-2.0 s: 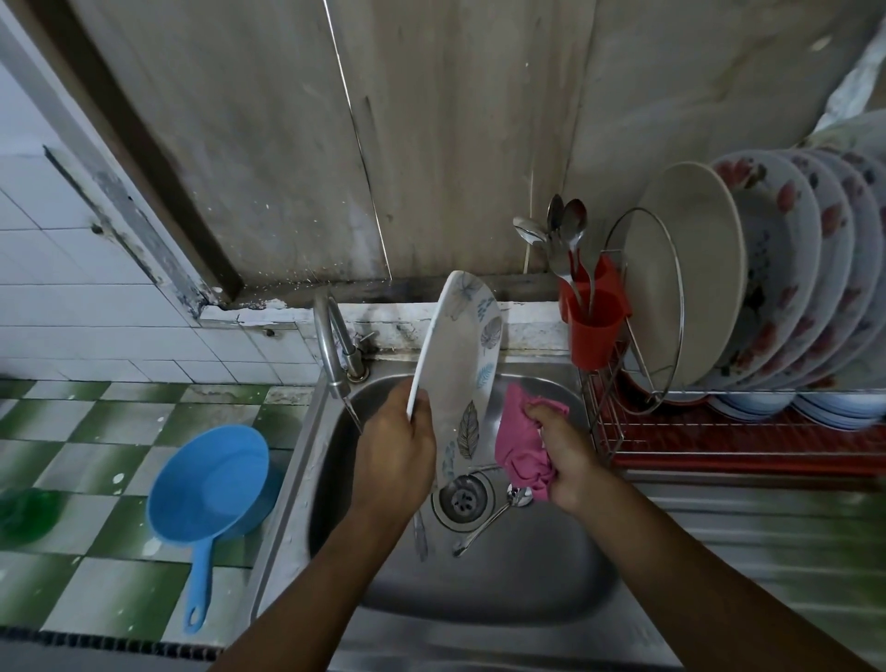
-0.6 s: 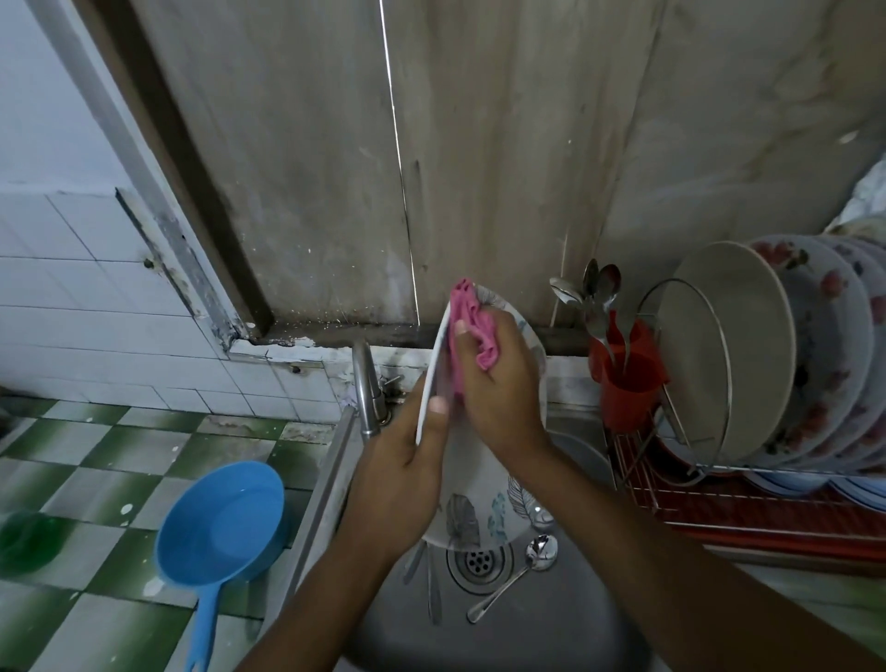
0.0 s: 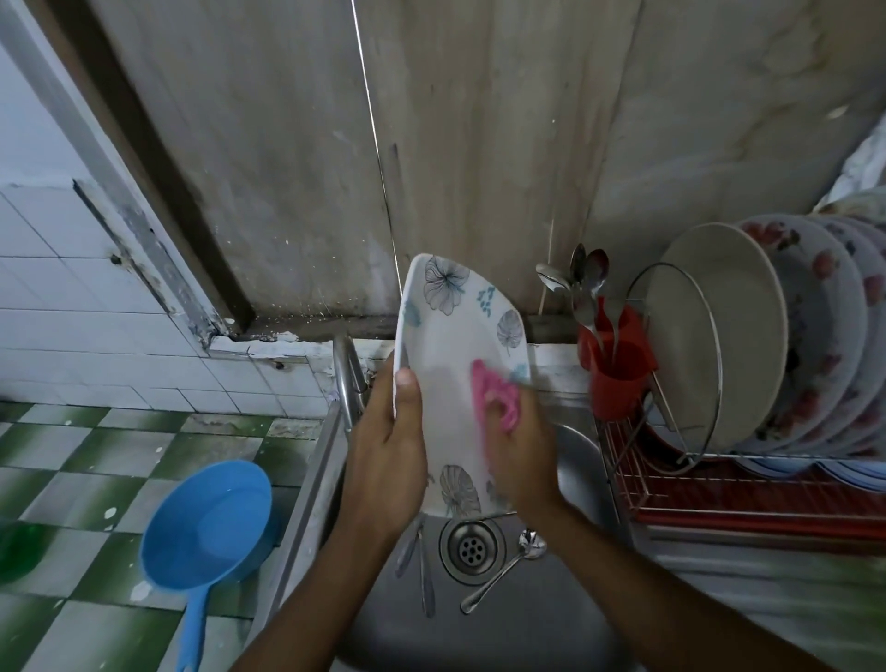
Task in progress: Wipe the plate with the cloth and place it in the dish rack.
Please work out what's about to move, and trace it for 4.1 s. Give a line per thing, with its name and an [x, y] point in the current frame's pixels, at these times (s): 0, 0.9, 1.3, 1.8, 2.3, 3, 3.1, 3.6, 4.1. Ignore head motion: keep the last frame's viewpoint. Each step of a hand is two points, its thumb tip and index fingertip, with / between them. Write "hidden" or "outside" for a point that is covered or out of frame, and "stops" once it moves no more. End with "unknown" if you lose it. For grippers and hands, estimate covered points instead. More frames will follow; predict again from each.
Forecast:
white leaf-patterned plate: [457, 385] [462, 337] [461, 402] [454, 413] [434, 350] [400, 332] [386, 332] [417, 287] [467, 213]
pink cloth: [494, 398] [480, 414] [490, 299] [488, 301] [436, 418] [435, 413] [467, 385] [542, 360] [518, 291]
left hand: [404, 371]/[415, 345] [396, 342]/[406, 340] [417, 378]/[430, 345] [426, 386]/[432, 337] [385, 335]/[400, 340] [319, 315]/[355, 334] [299, 314]/[339, 338] [287, 276]/[331, 282] [482, 179]/[512, 255]
right hand: [488, 395]/[492, 402] [472, 422]/[477, 417] [481, 303]/[481, 310] [485, 287]/[486, 296] [420, 414]/[417, 408] [429, 424]/[434, 410] [463, 393]/[472, 390] [518, 293]/[509, 313] [480, 319]/[501, 291]

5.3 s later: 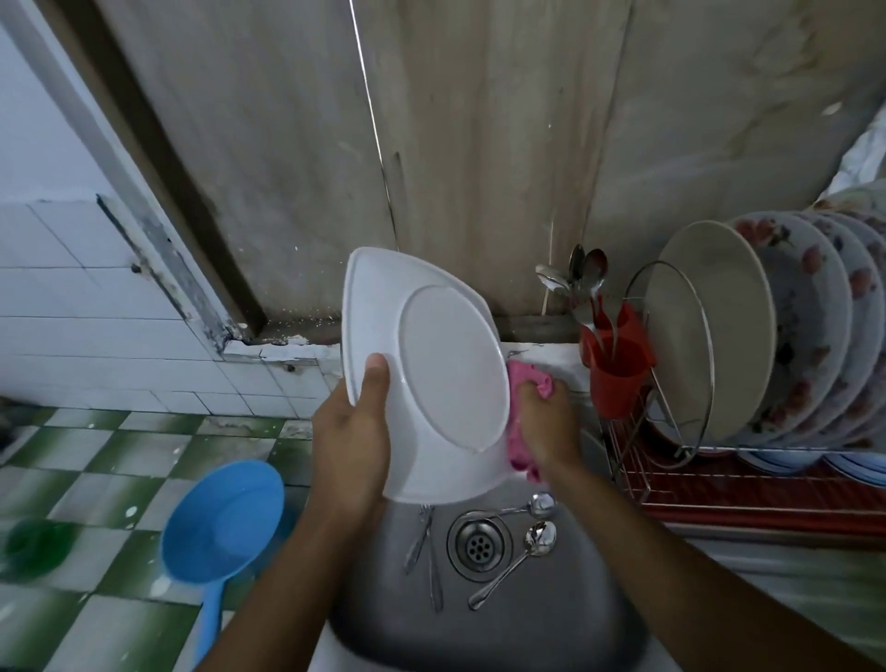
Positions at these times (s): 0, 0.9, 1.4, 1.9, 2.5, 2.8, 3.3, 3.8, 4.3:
white leaf-patterned plate: [432, 374] [446, 366] [432, 368] [435, 361] [453, 350] [437, 353] [420, 349] [433, 323] [502, 108]
pink cloth: [525, 409] [430, 404] [432, 330] [426, 282] [522, 332] [435, 293] [521, 342] [359, 310] [691, 184]
left hand: [375, 353]/[397, 373] [370, 330]/[439, 358] [386, 326]/[424, 368] [387, 313]/[440, 347] [384, 311]/[425, 345] [388, 320]/[439, 350] [336, 312]/[382, 351] [295, 266]/[409, 293] [316, 10]/[386, 35]
right hand: [530, 381]/[521, 395] [420, 412]/[427, 384] [431, 337]/[448, 353] [417, 290]/[433, 303] [513, 328]/[517, 349] [423, 299]/[436, 313] [520, 319]/[511, 336] [342, 315]/[361, 298] [677, 176]/[687, 200]

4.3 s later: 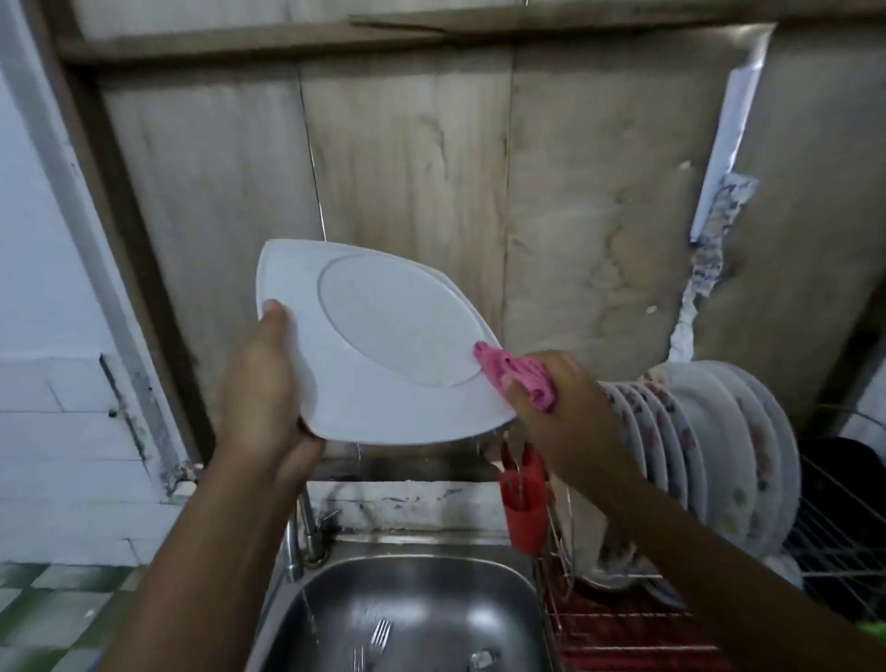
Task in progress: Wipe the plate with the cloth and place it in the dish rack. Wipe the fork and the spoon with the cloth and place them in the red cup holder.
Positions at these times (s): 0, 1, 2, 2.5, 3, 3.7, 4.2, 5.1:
white leaf-patterned plate: [383, 344] [838, 337] [756, 419] [800, 445] [800, 445] [800, 445] hidden hidden
pink cloth: [515, 374] [795, 423] [740, 451] [829, 400] [661, 414] outside outside outside
left hand: [286, 299]/[323, 307] [881, 346]/outside [815, 445]/[776, 400] [863, 419]/[837, 386] [728, 508]/[706, 449] outside outside outside
right hand: [505, 370]/[515, 383] [784, 385]/[753, 390] [738, 423]/[713, 428] [844, 370]/[828, 377] [673, 373]/[637, 391] [469, 625]/[463, 643] outside outside

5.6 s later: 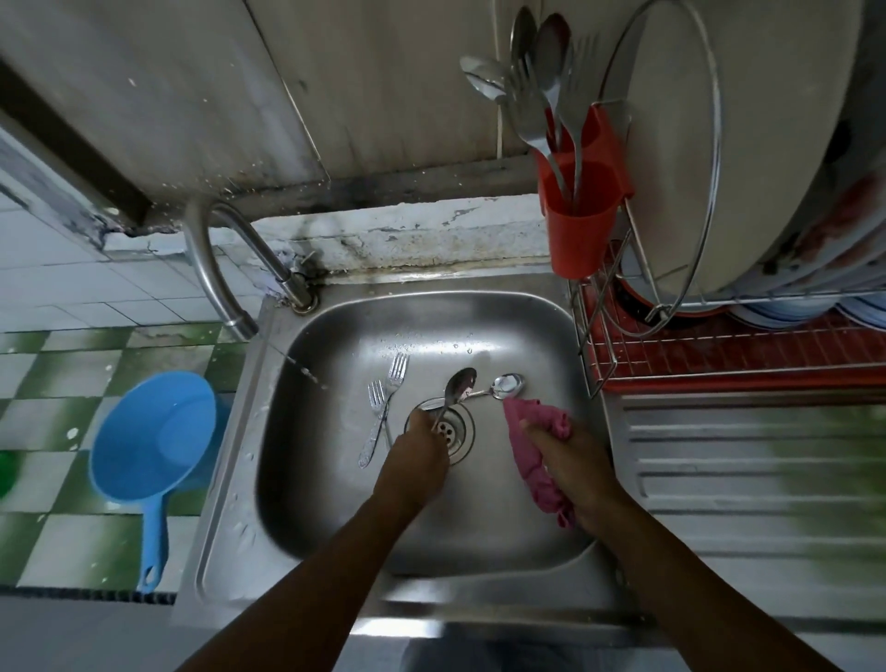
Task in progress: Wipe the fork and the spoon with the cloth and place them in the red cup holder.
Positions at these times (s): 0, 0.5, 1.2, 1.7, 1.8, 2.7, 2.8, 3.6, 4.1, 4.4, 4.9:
pink cloth: [537, 450] [456, 350] [454, 323] [496, 265] [486, 260] [429, 338] [461, 309] [515, 375] [512, 336] [448, 301] [448, 305]
metal spoon: [447, 402] [444, 370] [438, 362] [415, 347] [407, 351] [419, 373] [423, 365] [433, 326] [424, 323] [444, 350] [423, 360]
left hand: [434, 428]/[438, 429] [426, 390]/[443, 408] [420, 380]/[444, 396] [395, 384]/[424, 394] [398, 382]/[414, 393] [410, 379]/[432, 405] [410, 389]/[429, 415] [431, 342]/[432, 357] [419, 350]/[419, 355] [431, 368]/[441, 376] [403, 386]/[409, 401]
right hand: [525, 418]/[521, 431] [449, 366]/[460, 350] [448, 329]/[465, 316] [486, 258]/[494, 272] [478, 244]/[485, 265] [419, 357]/[425, 343] [442, 304]/[457, 322] [487, 345]/[476, 320] [488, 316]/[487, 322] [444, 320]/[454, 299] [434, 318]/[445, 317]

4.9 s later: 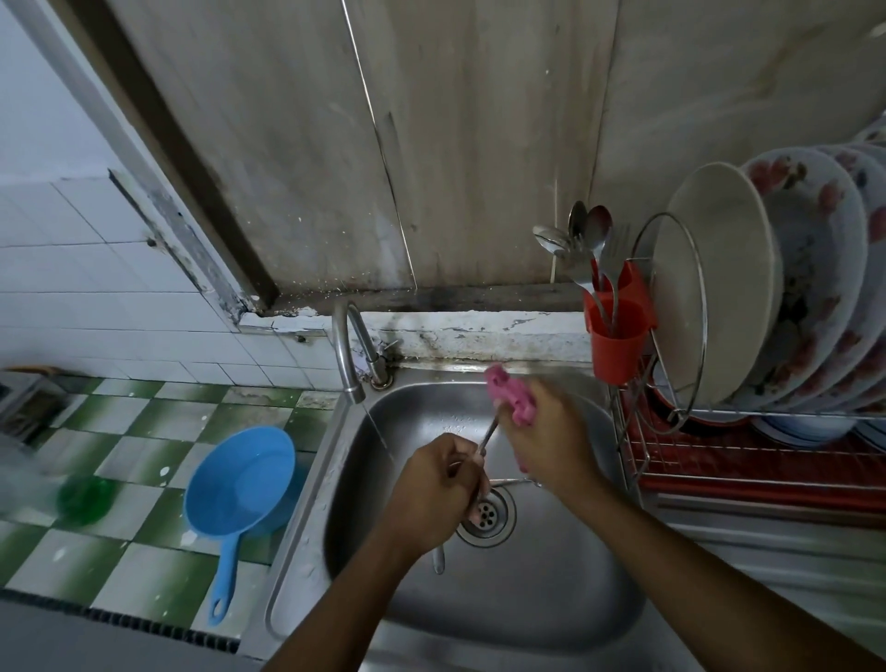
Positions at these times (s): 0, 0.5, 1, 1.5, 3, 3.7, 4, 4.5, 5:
pink cloth: [511, 395] [519, 433] [516, 376] [487, 416] [561, 475] [489, 386] [491, 399] [535, 369] [505, 381]
metal spoon: [487, 436] [492, 442] [496, 432] [489, 419] [488, 409] [480, 418] [485, 427] [465, 428] [485, 426]
left hand: [473, 454]/[476, 467] [492, 450]/[489, 463] [485, 457]/[495, 473] [489, 443]/[492, 462] [502, 400]/[510, 403] [479, 428]/[491, 443] [481, 440]/[492, 453] [463, 448]/[475, 464] [475, 434]/[495, 450]
right hand: [499, 404]/[508, 404] [500, 404]/[503, 406] [511, 363]/[514, 355] [480, 427]/[486, 418] [526, 454]/[523, 439] [487, 400]/[497, 381] [488, 411]/[497, 397] [526, 357]/[531, 351] [497, 377]/[497, 370]

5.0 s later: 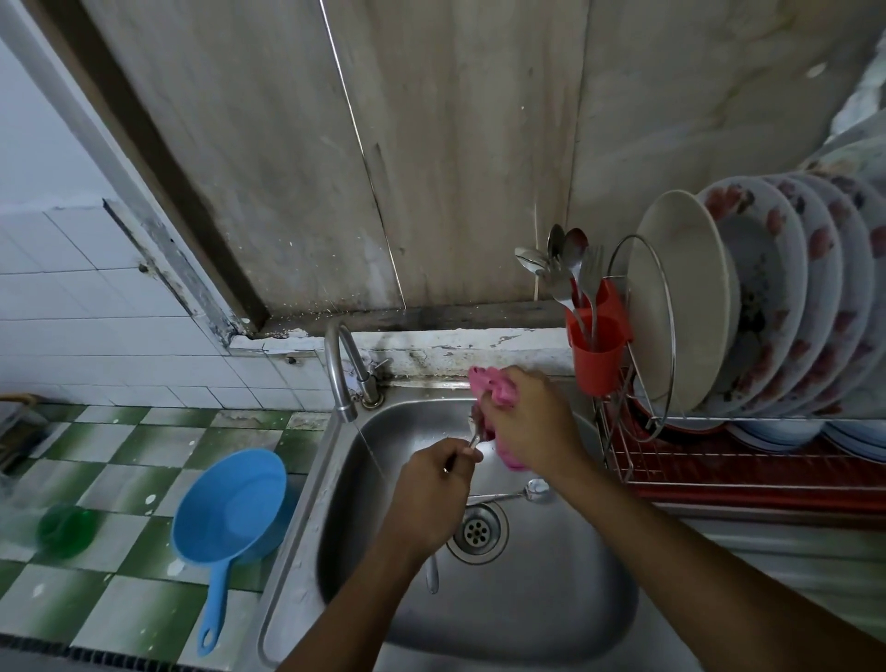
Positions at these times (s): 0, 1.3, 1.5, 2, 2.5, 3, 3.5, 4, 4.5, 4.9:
pink cloth: [493, 395] [540, 430] [539, 432] [545, 443] [564, 466] [563, 471] [517, 410] [495, 441] [502, 429] [540, 397]
metal spoon: [475, 439] [567, 173] [590, 247] [583, 252] stops
metal spoon: [507, 495] [507, 495] [507, 495] [507, 495] [516, 487] [491, 474] [485, 456] [479, 467] [485, 466] [484, 457]
left hand: [465, 447]/[485, 462] [564, 201]/[571, 206] [576, 236]/[582, 235] [473, 378]/[478, 385] [496, 500]/[498, 490] [482, 493]/[478, 488] [473, 469]/[476, 475] [471, 466]/[477, 479] [474, 471]/[479, 481] [468, 464]/[497, 481]
right hand: [485, 391]/[484, 384] [522, 395]/[519, 403] [523, 400]/[517, 406] [527, 432]/[532, 424] [550, 454]/[551, 459] [551, 462]/[550, 459] [514, 430]/[517, 399] [486, 447]/[488, 437] [513, 461]/[511, 420] [530, 394]/[535, 392]

